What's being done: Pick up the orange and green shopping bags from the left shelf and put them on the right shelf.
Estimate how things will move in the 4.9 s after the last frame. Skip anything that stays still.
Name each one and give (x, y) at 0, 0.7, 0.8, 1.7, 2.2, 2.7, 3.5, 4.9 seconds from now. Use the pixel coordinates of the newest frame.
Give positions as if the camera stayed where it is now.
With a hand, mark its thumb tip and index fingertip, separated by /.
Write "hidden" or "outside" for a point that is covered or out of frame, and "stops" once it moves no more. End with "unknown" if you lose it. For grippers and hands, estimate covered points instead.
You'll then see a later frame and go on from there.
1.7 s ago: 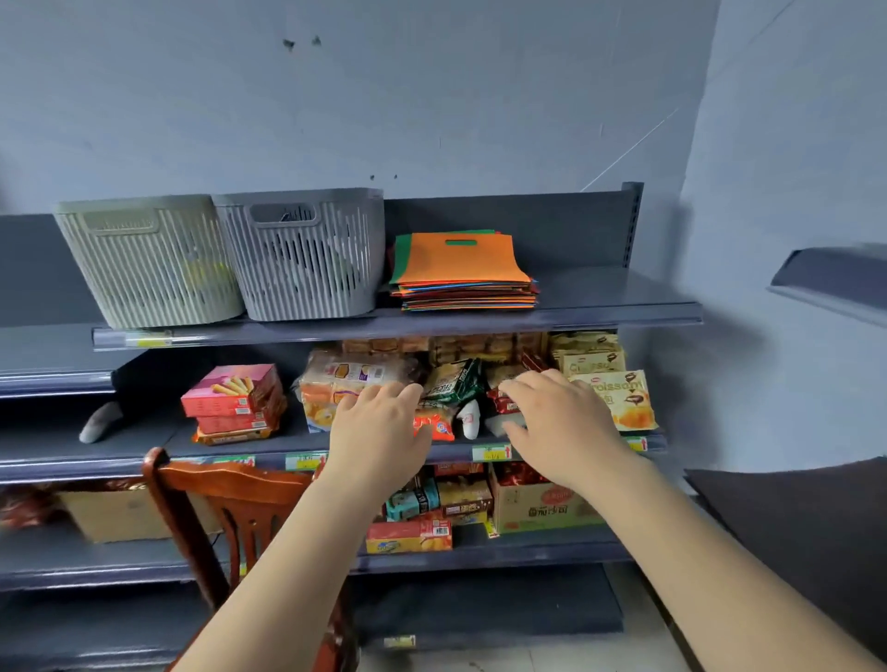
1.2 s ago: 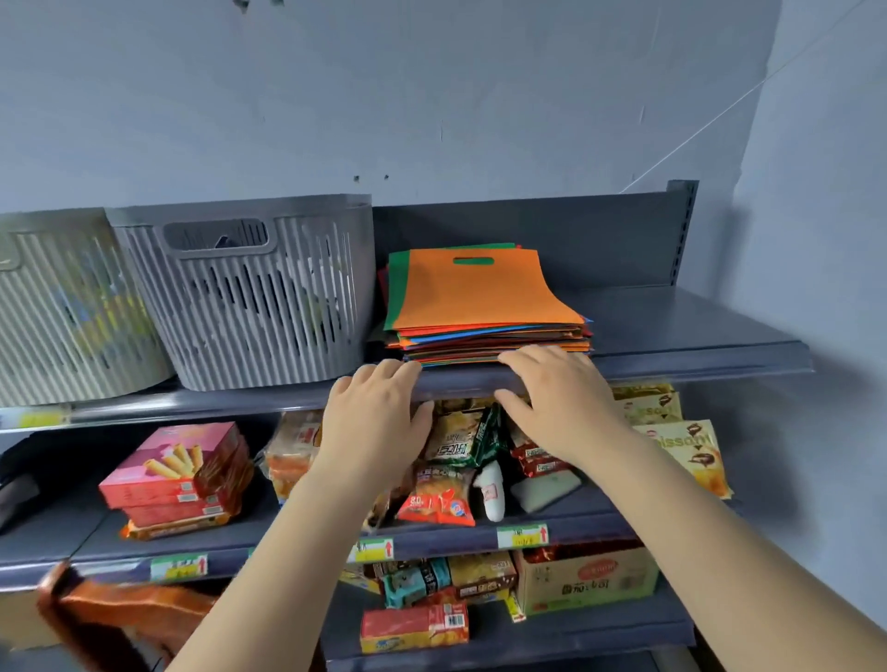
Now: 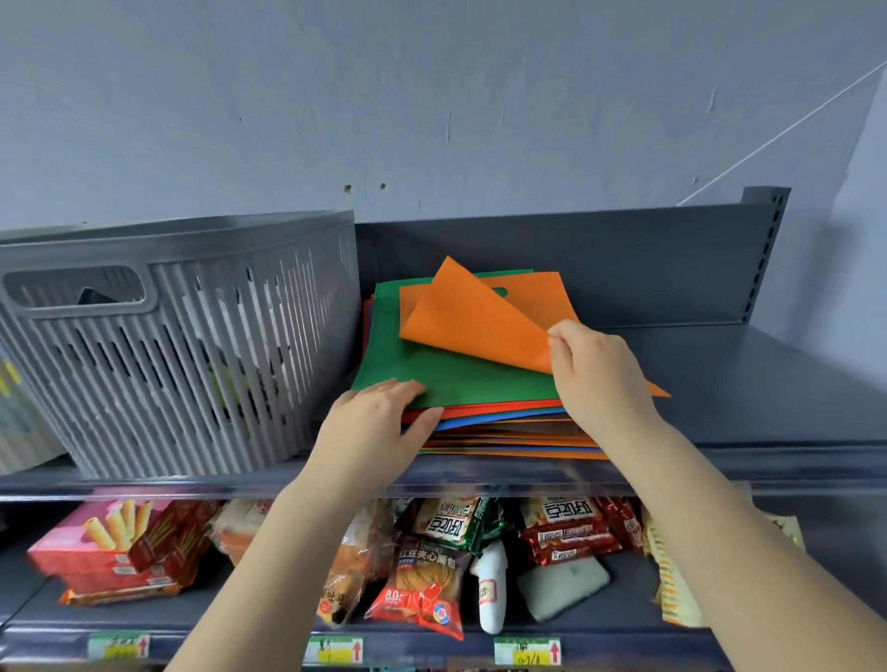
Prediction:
orange shopping bag: (499, 321) (514, 373) (513, 375) (523, 460) outside outside hidden hidden
green shopping bag: (437, 363) (395, 379) (397, 386) (346, 457) (436, 546) outside hidden hidden
left hand: (444, 396)/(425, 367) (415, 440)/(397, 455) (390, 428)/(376, 429) (368, 484)/(377, 461) (427, 665)/(440, 627) outside unknown
right hand: (554, 329)/(544, 338) (613, 362)/(610, 363) (615, 373)/(632, 359) (640, 474)/(625, 476) outside unknown

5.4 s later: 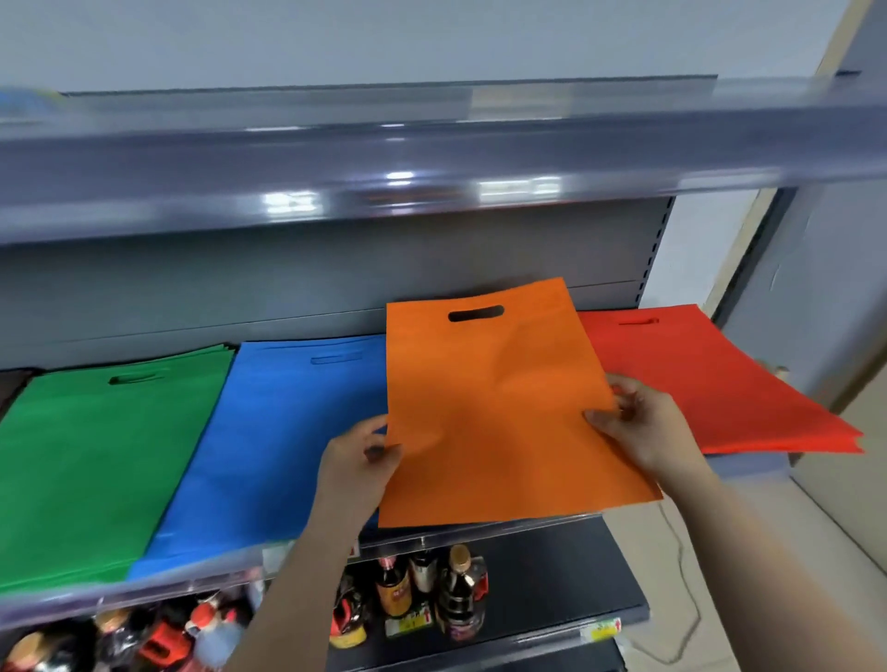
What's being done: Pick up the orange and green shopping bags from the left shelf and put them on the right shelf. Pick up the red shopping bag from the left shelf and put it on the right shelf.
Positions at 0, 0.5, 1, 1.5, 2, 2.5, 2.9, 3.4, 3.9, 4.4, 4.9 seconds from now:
orange shopping bag: (499, 407) (554, 395) (352, 389) stops
left hand: (399, 442)/(401, 409) (457, 426)/(448, 413) (358, 434)/(340, 391) outside unknown
right hand: (585, 414)/(586, 377) (624, 407)/(620, 383) (455, 379)/(445, 338) outside unknown

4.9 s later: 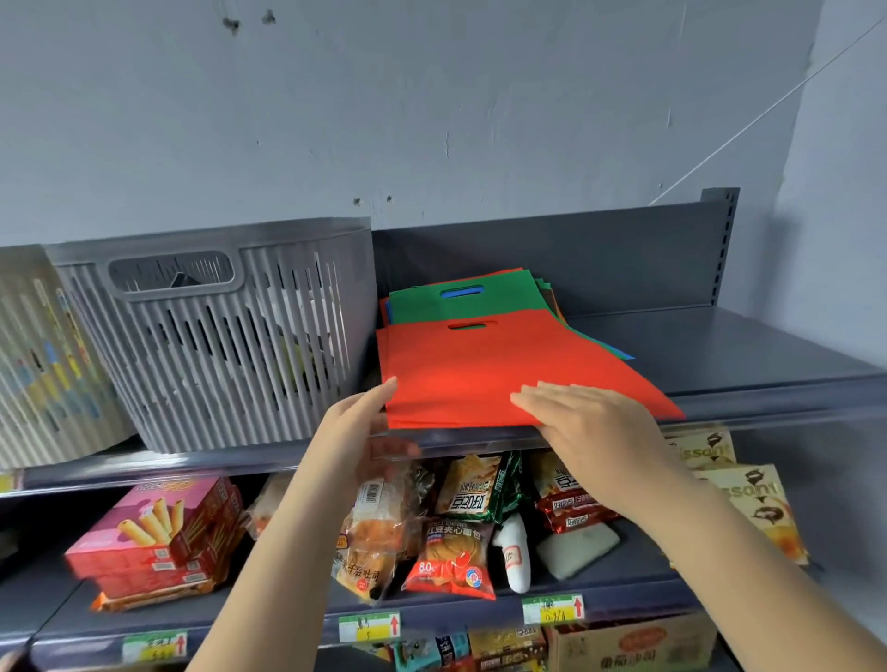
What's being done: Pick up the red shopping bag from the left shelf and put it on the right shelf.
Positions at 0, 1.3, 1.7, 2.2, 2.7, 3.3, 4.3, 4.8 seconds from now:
left hand: (396, 378)/(406, 401) outside unknown

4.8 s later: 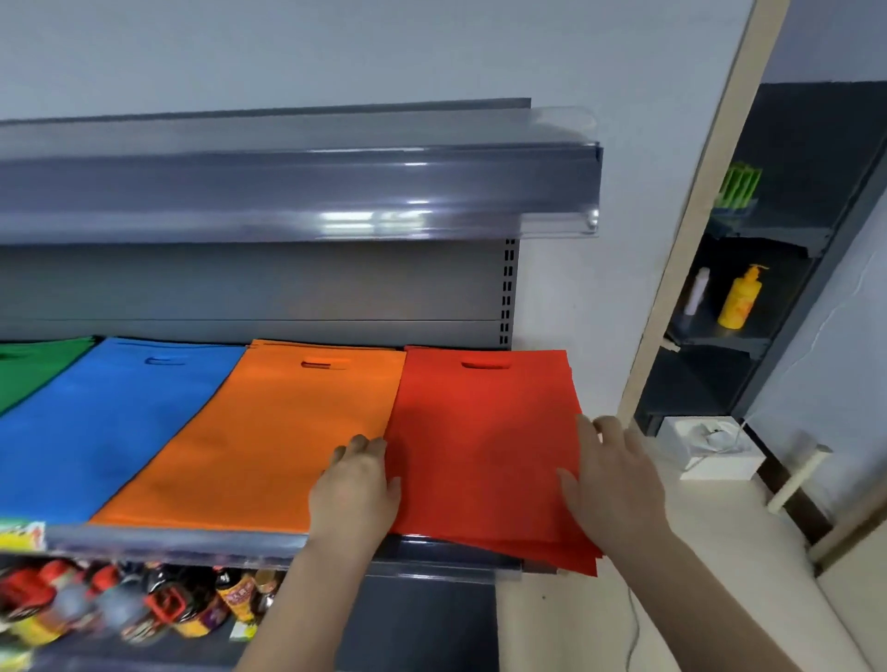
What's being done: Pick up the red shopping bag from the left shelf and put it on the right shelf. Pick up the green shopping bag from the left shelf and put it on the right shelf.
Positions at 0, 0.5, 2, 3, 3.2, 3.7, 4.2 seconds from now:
red shopping bag: (485, 450) (476, 424) hidden hidden hidden hidden hidden
left hand: (394, 465)/(383, 429) (92, 550)/(59, 486) unknown
right hand: (554, 450)/(573, 404) (193, 439)/(186, 401) outside unknown

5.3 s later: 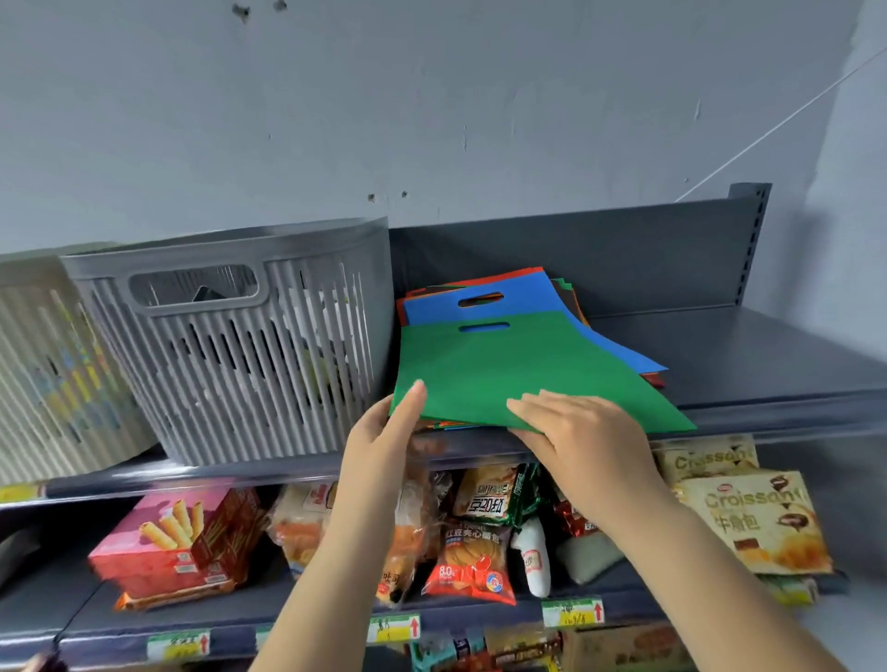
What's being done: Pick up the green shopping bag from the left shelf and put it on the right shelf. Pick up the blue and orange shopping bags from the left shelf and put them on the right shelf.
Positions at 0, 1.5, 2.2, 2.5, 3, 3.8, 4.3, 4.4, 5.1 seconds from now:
left hand: (432, 389)/(431, 390) outside unknown

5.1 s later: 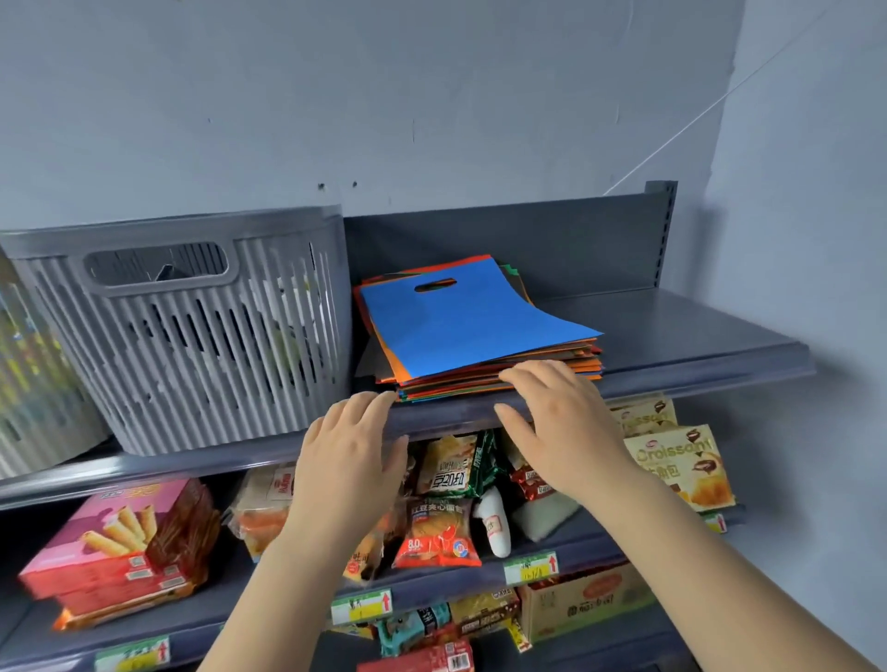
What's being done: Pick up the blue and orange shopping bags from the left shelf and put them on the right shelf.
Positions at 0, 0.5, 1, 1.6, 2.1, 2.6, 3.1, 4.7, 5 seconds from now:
blue shopping bag: (464, 317) (467, 318) (482, 308) (473, 313) (478, 321) (492, 311) (599, 328) hidden hidden
orange shopping bag: (394, 363) (394, 363) (444, 353) (419, 341) (406, 325) (397, 314) (427, 304) hidden hidden
left hand: (395, 454)/(384, 407) (402, 378)/(385, 356) (439, 363)/(424, 330) (422, 324)/(403, 322) (426, 317)/(413, 344) (385, 328)/(386, 303) (373, 377)/(367, 347) outside unknown
right hand: (496, 404)/(502, 384) (456, 358)/(451, 330) (514, 312)/(535, 342) (529, 311)/(530, 308) (561, 319)/(573, 313) (603, 302)/(588, 299) (712, 395)/(698, 365) unknown

